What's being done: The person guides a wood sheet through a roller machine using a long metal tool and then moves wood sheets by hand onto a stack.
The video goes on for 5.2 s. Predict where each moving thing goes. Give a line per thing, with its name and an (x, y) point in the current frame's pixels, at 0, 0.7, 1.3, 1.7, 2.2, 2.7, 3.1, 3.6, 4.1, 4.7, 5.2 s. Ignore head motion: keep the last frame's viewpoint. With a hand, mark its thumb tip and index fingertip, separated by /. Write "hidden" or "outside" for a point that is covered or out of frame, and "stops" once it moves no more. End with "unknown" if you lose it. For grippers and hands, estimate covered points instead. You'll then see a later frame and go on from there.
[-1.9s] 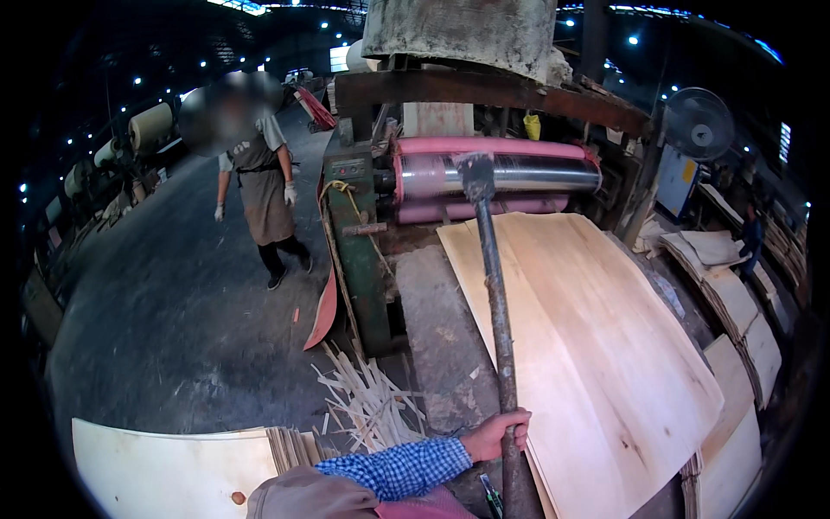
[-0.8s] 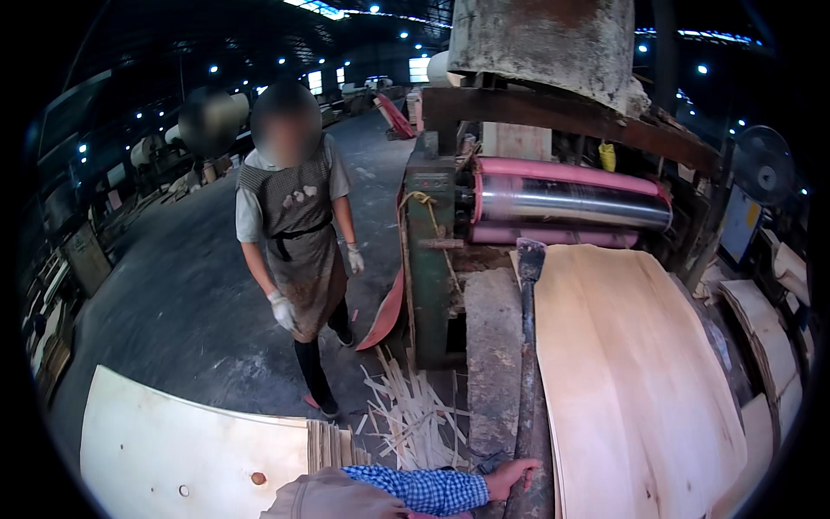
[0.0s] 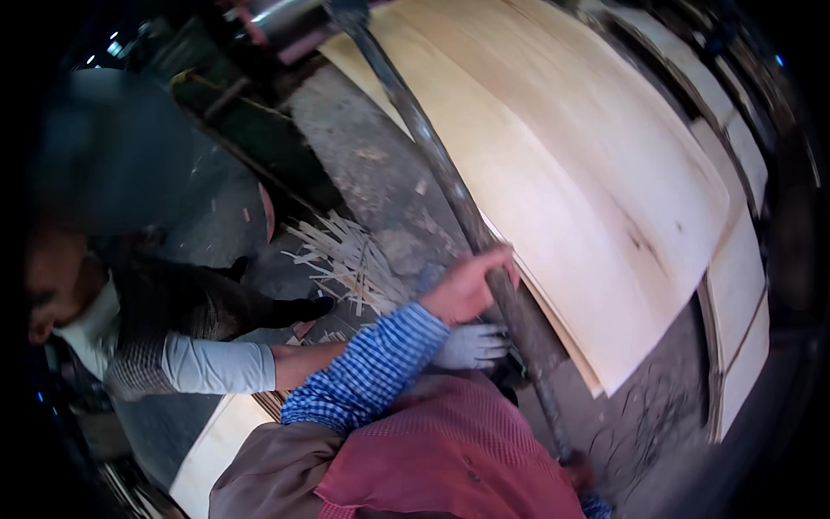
long metal scraper tool: (464, 214) (593, 221) (632, 218) (648, 297) (674, 261) (705, 228) (710, 184) (734, 73) outside (601, 4) outside
left hand: (510, 247)/(512, 254) (607, 326)/(607, 325) (610, 319)/(609, 318) (612, 317)/(609, 326) (653, 299)/(651, 307) (684, 269)/(683, 275) (696, 237)/(697, 244) (702, 88)/(695, 85) (641, 248)/(624, 254) (654, 253)/(645, 253) (653, 241)/(646, 238)
right hand: (553, 465)/(565, 451) (547, 478)/(552, 474) (573, 444)/(574, 443) (606, 454)/(603, 453) (630, 440)/(631, 438) (654, 418)/(656, 414) (678, 381)/(679, 377) (719, 211)/(716, 202) (633, 58)/(628, 56) (603, 60)/(601, 64) (661, 123)/(656, 109)

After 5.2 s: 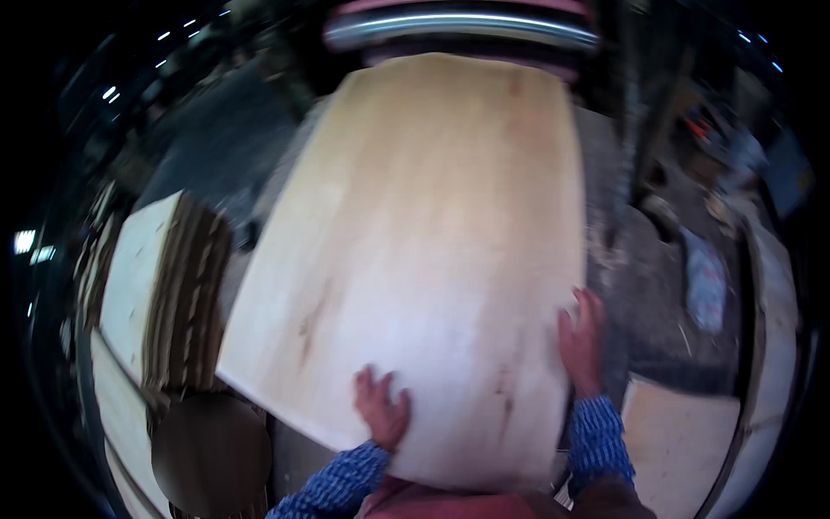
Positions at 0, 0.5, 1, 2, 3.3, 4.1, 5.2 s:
left hand: (404, 395)/(392, 378) (269, 263)/(263, 255) (278, 242)/(260, 228) (242, 312)/(242, 310) unknown
right hand: (565, 315)/(578, 294) (498, 397)/(513, 376) (492, 405)/(506, 384) (475, 379)/(493, 362) (468, 408)/(484, 395) (462, 415)/(476, 402) (473, 422)/(488, 409)

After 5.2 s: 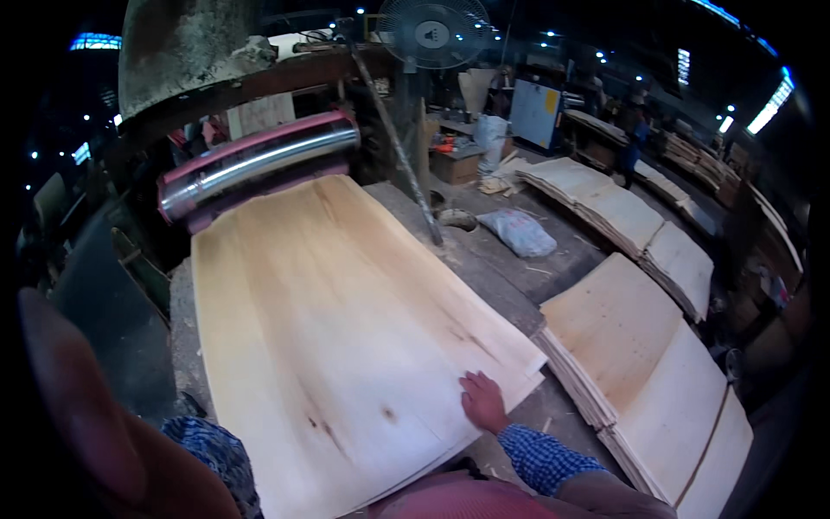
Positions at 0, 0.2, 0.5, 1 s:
left hand: outside (236, 346)/(232, 323) (299, 365)/(298, 363) (324, 401)/(323, 399)
right hand: (469, 393)/(468, 377) (473, 397)/(472, 380) (497, 453)/(500, 453) (535, 512)/(536, 513)

